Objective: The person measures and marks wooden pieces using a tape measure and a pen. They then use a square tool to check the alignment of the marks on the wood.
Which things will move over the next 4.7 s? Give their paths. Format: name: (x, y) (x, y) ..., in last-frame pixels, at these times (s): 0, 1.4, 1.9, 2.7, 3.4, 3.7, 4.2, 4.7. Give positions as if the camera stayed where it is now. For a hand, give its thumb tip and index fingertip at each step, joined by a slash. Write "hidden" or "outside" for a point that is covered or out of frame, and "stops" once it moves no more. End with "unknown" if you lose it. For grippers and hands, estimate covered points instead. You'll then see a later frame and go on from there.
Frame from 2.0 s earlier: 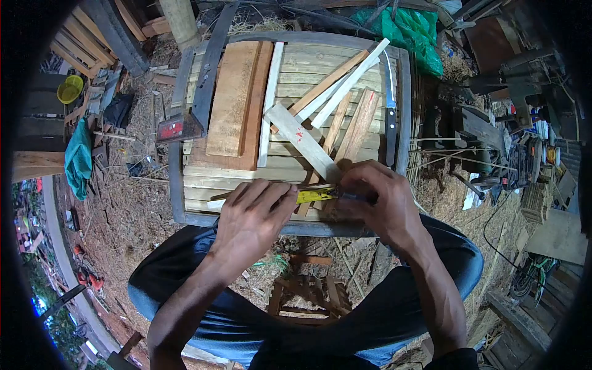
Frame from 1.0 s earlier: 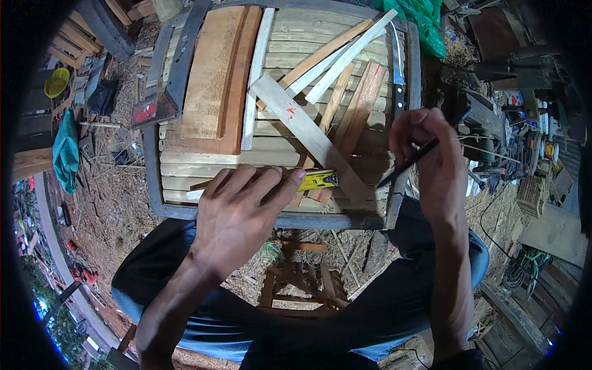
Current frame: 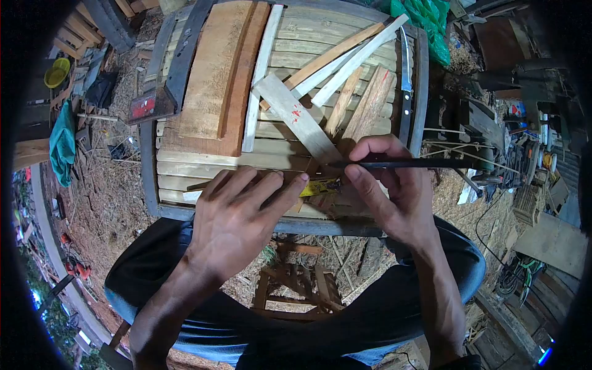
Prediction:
teal and pink tape measure with yellow blade: (313, 188) (313, 190) (306, 191) (244, 214) (286, 205) (279, 208) (299, 199) (324, 201)
black pen: (400, 164) (455, 167) (378, 259) (293, 280) (328, 227) (306, 220) (330, 217) (379, 226)
thin pale wooden strip: (253, 190) (246, 195) (241, 195) (251, 145) (240, 166) (243, 160) (269, 165) (281, 171)
left hand: (273, 206)/(302, 175) (282, 201)/(301, 179) (291, 197)/(293, 178) (223, 129)/(244, 125) (251, 165)/(245, 151) (249, 157)/(248, 144) (263, 160)/(267, 147) (253, 153)/(241, 112)
right hand: (349, 172)/(354, 156) (430, 167)/(410, 172) (365, 219)/(359, 210) (271, 256)/(290, 211) (314, 222)/(300, 174) (289, 222)/(270, 168) (290, 203)/(283, 158) (297, 195)/(295, 157)

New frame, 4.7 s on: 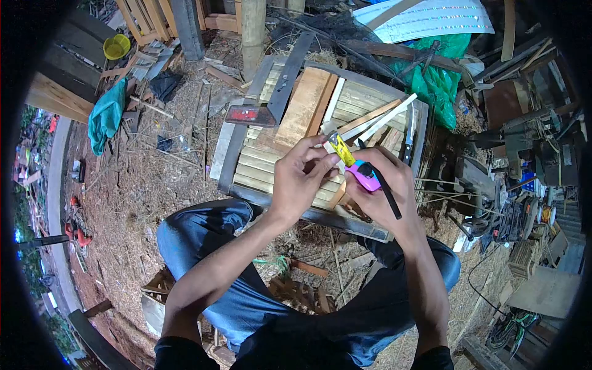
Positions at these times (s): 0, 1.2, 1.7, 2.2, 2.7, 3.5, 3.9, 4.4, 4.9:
teal and pink tape measure with yellow blade: (364, 175) (354, 193) (356, 196) (348, 189) (351, 192) (361, 198) (406, 199) (406, 204) (404, 204)
black pen: (385, 188) (365, 208) (367, 207) (357, 203) (362, 211) (376, 215) (420, 210) (415, 217) (413, 217)
thin pale wooden strip: (342, 166) (344, 185) (342, 189) (340, 190) (338, 187) (341, 190) (348, 184) stops
left hand: (333, 154)/(328, 136) (319, 158)/(320, 157) (321, 169)/(322, 159) (318, 167)/(320, 162) (319, 165)/(325, 163) (317, 162)/(321, 158) (303, 155)/(303, 149) stops
right hand: (352, 173)/(356, 154) (353, 195)/(356, 178) (353, 201)/(358, 184) (351, 194)/(351, 173) (350, 194)/(355, 174) (370, 207)/(361, 188) (412, 208)/(410, 185) (411, 211)/(408, 191) (397, 204)/(408, 182)

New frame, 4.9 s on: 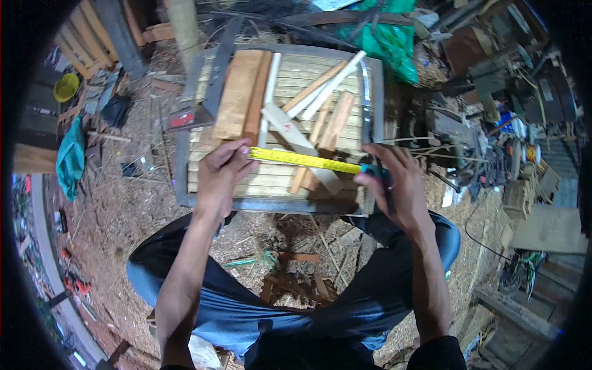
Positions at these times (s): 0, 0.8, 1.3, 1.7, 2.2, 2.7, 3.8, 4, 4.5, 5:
black pen: (385, 185) (389, 175) (382, 180) (382, 182) (378, 181) (380, 183) (378, 182) (378, 182) (374, 177) (387, 173)
left hand: (246, 146)/(249, 139) (247, 146)/(249, 139) (247, 146)/(249, 140) (245, 147)/(250, 147) (250, 152)/(253, 150) (244, 144)/(255, 142) (240, 150)/(248, 143) (249, 153)/(254, 146) (252, 156)/(250, 148) (252, 158)/(250, 149)
right hand: (363, 174)/(370, 146) (384, 178)/(378, 153) (377, 175)/(372, 154) (375, 178)/(369, 155) (374, 177)/(369, 162) (376, 175)/(369, 160) (377, 174)/(368, 160) (378, 174)/(369, 159) (386, 179)/(372, 160) (366, 162)/(368, 141)

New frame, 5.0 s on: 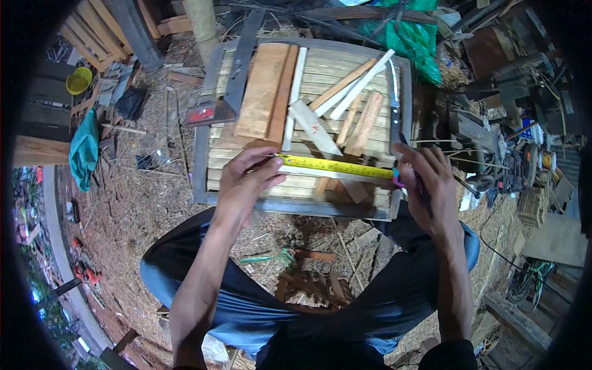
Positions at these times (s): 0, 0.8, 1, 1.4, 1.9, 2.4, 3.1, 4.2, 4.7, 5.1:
black pen: (418, 181) (350, 176) (353, 178) (344, 182) (335, 185) (333, 185) (333, 184) (344, 180) (349, 185) (375, 180)
thin pale wooden strip: (335, 175) (322, 171) stops
right hand: (397, 169)/(400, 147) (318, 173)/(320, 163) (318, 174)/(322, 165) (307, 179)/(313, 167) (299, 181)/(304, 170) (299, 182)/(303, 169) (299, 183)/(304, 170) (308, 177)/(313, 166) (311, 182)/(317, 173) (332, 170)/(344, 168)

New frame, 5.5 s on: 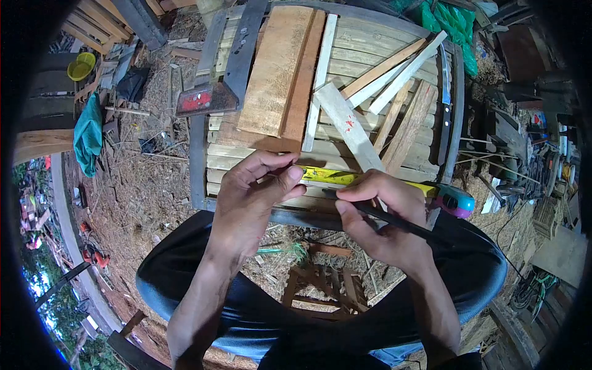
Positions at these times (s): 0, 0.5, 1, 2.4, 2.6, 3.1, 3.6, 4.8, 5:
black pen: (388, 218) (383, 214) (382, 215) hidden (392, 214) (419, 206) (393, 218) stops

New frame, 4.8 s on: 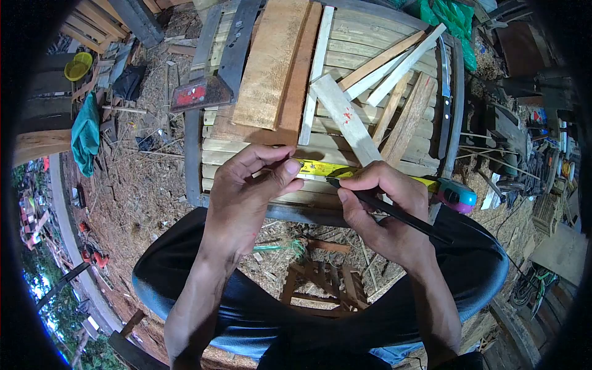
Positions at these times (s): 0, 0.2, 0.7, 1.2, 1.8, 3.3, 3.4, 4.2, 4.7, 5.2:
black pen: (390, 210) (390, 209) (401, 210) (396, 211) (409, 209) (405, 213) (405, 213) (416, 212) stops

